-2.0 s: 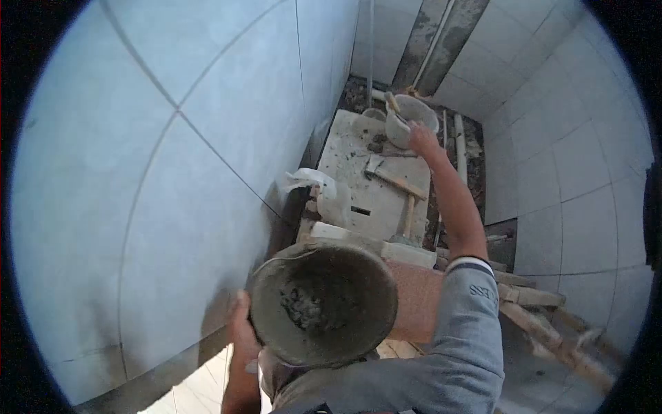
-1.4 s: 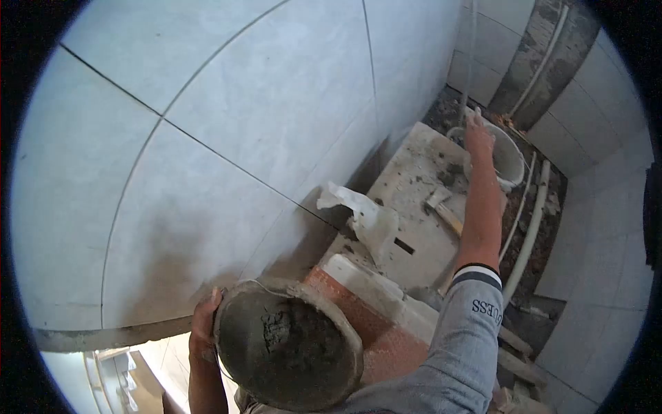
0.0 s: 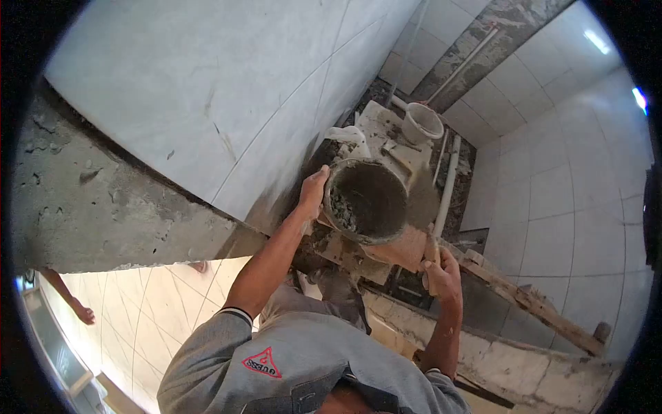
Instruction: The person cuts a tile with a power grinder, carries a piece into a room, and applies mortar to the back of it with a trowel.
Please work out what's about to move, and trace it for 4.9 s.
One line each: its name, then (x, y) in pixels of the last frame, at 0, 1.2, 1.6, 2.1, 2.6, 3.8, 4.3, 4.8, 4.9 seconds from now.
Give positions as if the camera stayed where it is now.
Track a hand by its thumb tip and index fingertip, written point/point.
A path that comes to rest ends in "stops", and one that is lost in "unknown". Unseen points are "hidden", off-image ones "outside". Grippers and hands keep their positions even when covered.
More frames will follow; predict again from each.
dark mortar bucket: (365, 202) (378, 202) (379, 200) (374, 202) (377, 191) (376, 204) (378, 201) (407, 223) (409, 230)
trowel with wooden handle: (425, 215) (383, 220) (403, 262) (372, 240) (424, 245) (393, 237) (441, 236) (432, 245) (418, 253)
left hand: (327, 166)/(326, 170) (361, 157)/(360, 166) (367, 148)/(365, 157) (366, 151)/(362, 158) (352, 145)/(355, 155) (352, 157)/(352, 164) (352, 157)/(351, 165) (410, 182)/(401, 180) (420, 191)/(410, 190)
right hand: (428, 263)/(430, 246) (387, 261)/(396, 244) (401, 294)/(407, 284) (385, 269)/(383, 263) (410, 272)/(416, 267) (408, 258)/(402, 256) (436, 263)/(434, 266) (434, 267)/(440, 265) (424, 276)/(429, 271)

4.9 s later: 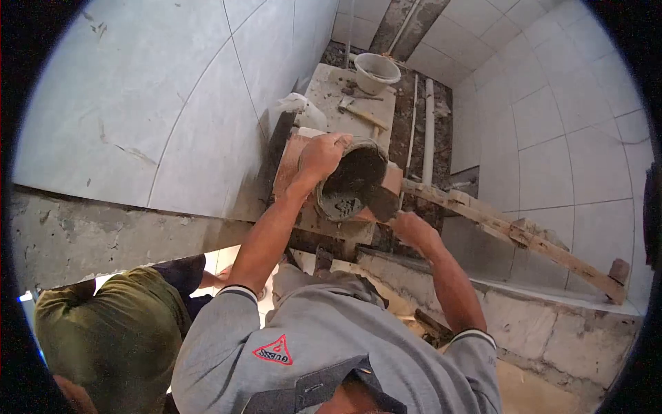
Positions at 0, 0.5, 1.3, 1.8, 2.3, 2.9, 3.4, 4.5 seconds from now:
trowel with wooden handle: (382, 204) (364, 179) (328, 208) (351, 189) (348, 198) (373, 169) (341, 194) (342, 195)
left hand: (349, 136)/(343, 137) (347, 132)/(339, 138) (338, 145)/(332, 148) (328, 140)/(325, 139) (339, 140)/(334, 141) (345, 131)/(339, 134) (346, 136)/(339, 135) (335, 131)/(332, 130)
right hand: (395, 227)/(401, 221) (376, 207)/(382, 202) (339, 220)/(340, 227) (363, 208)/(371, 201) (361, 221)/(367, 211) (379, 201)/(383, 193) (359, 220)/(361, 210) (365, 226)/(363, 211)

